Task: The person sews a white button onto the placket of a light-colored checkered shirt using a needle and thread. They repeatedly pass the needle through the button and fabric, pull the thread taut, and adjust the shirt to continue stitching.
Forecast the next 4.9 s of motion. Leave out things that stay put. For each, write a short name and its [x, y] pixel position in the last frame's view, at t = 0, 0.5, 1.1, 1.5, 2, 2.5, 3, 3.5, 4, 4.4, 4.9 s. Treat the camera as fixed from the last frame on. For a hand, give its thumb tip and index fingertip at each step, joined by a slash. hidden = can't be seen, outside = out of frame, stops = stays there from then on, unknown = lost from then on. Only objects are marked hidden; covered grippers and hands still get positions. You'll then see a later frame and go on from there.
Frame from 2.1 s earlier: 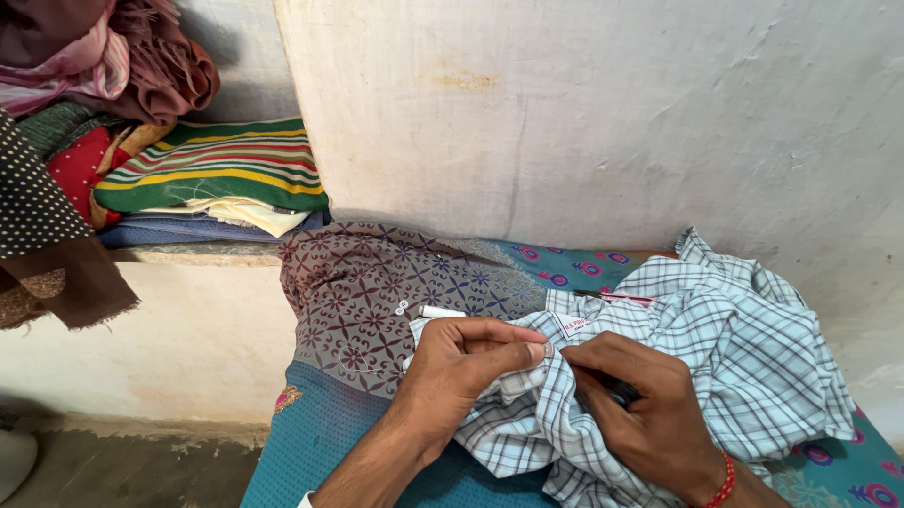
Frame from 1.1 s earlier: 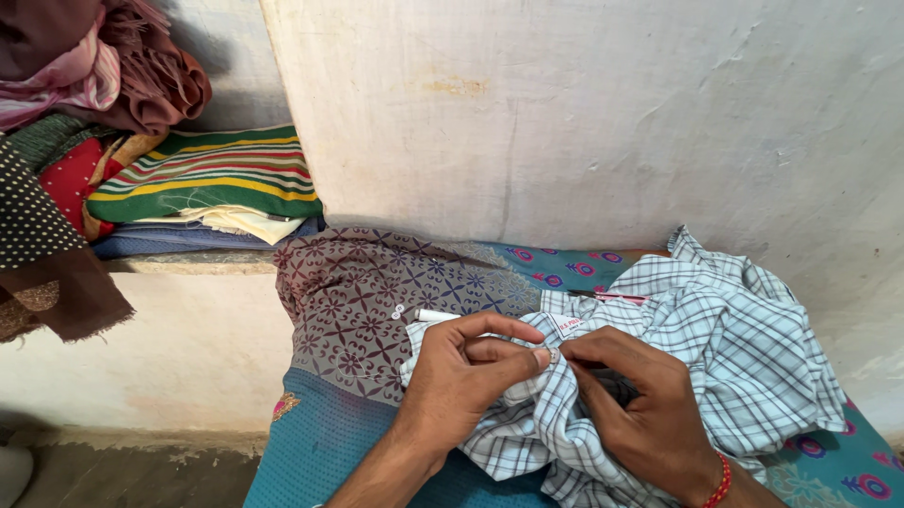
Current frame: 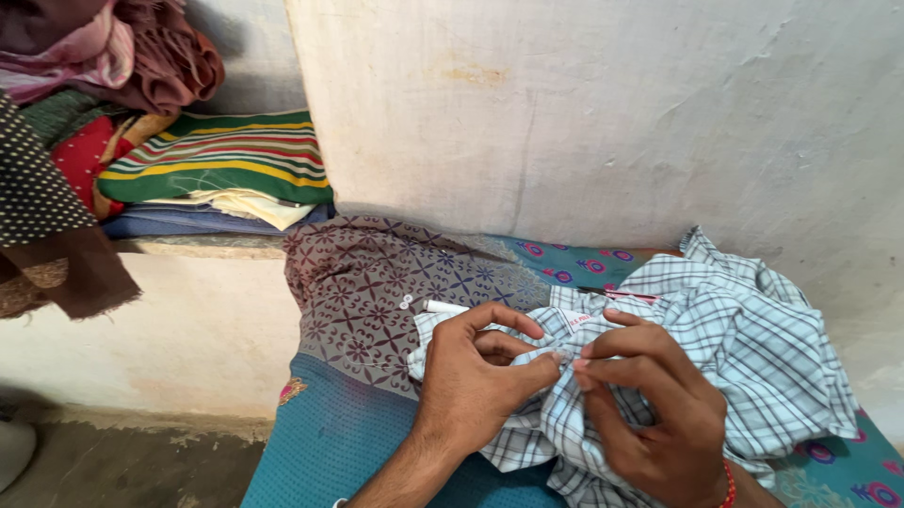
sewing needle with white thread: [573, 361] [621, 332] [570, 346] [572, 346] [574, 345] [572, 357] [561, 348] [550, 338] [531, 356] [544, 365] [546, 370]
small white button: [561, 356] [546, 335] [559, 339] [561, 337] [563, 344] [557, 333] hidden hidden hidden hidden hidden
left hand: [556, 365]/[538, 342] [538, 341]/[520, 325] [547, 348]/[544, 334] [548, 347]/[547, 334] [557, 359]/[557, 337] [544, 341]/[544, 323] [550, 333]/[550, 324] [534, 349]/[531, 339] [542, 361]/[540, 353] [548, 377]/[555, 366] [547, 372]/[551, 361]
right hand: [580, 374]/[588, 369] [642, 331]/[641, 307] [583, 374]/[586, 320] [584, 372]/[593, 312] [582, 366]/[591, 310] [577, 382]/[580, 322] [582, 396]/[601, 328] [595, 358]/[567, 332] [604, 364]/[592, 361] [612, 347]/[600, 341] [624, 354]/[604, 335]

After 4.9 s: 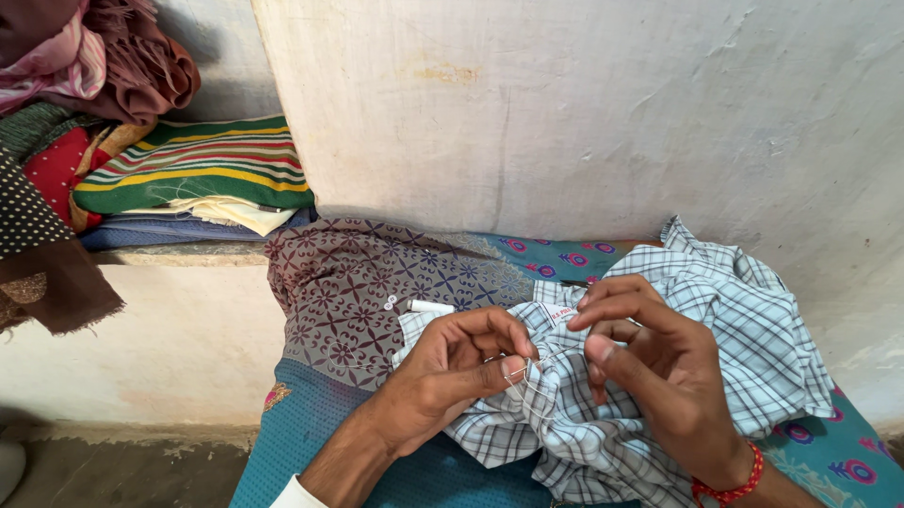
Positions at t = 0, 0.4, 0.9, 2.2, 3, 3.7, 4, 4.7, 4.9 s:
sewing needle with white thread: [520, 367] [552, 363] [562, 350] [641, 260] [681, 241] hidden hidden [549, 337] [564, 338]
left hand: [520, 369]/[525, 357] [525, 384]/[532, 372] [521, 367]/[523, 359] [500, 347]/[502, 341] [510, 363]/[512, 355] [512, 351]/[515, 341] [518, 351]/[532, 336] [517, 349]/[523, 330] [514, 344]/[517, 327]
right hand: [598, 347]/[579, 330] [585, 338]/[577, 358] [596, 332]/[578, 340] [674, 265]/[657, 268] [698, 237]/[681, 248] [623, 342]/[556, 314] [597, 357]/[537, 319] [567, 355]/[555, 332] [570, 350]/[574, 318]

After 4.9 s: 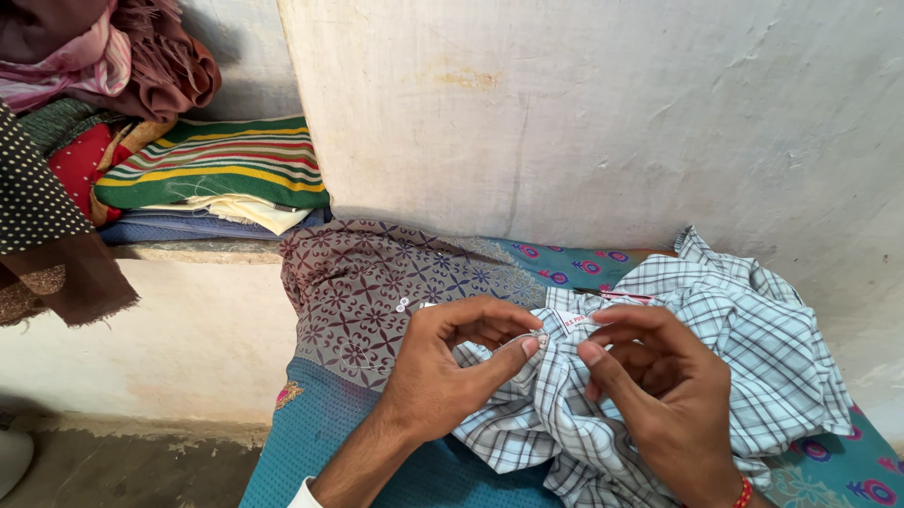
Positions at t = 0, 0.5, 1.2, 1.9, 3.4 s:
sewing needle with white thread: [582, 343] [587, 376] [579, 350] [582, 352] [560, 355]
small white button: [542, 341] [547, 347] [562, 348] hidden [550, 356]
left hand: [534, 347]/[537, 330] [535, 348]/[536, 342] [551, 372]/[539, 330] [540, 365]/[543, 352] [537, 362]/[545, 351]
right hand: [588, 355]/[592, 323] [557, 391]/[562, 360] [580, 364]/[579, 350] [607, 353]/[597, 333] [586, 376]/[565, 353]

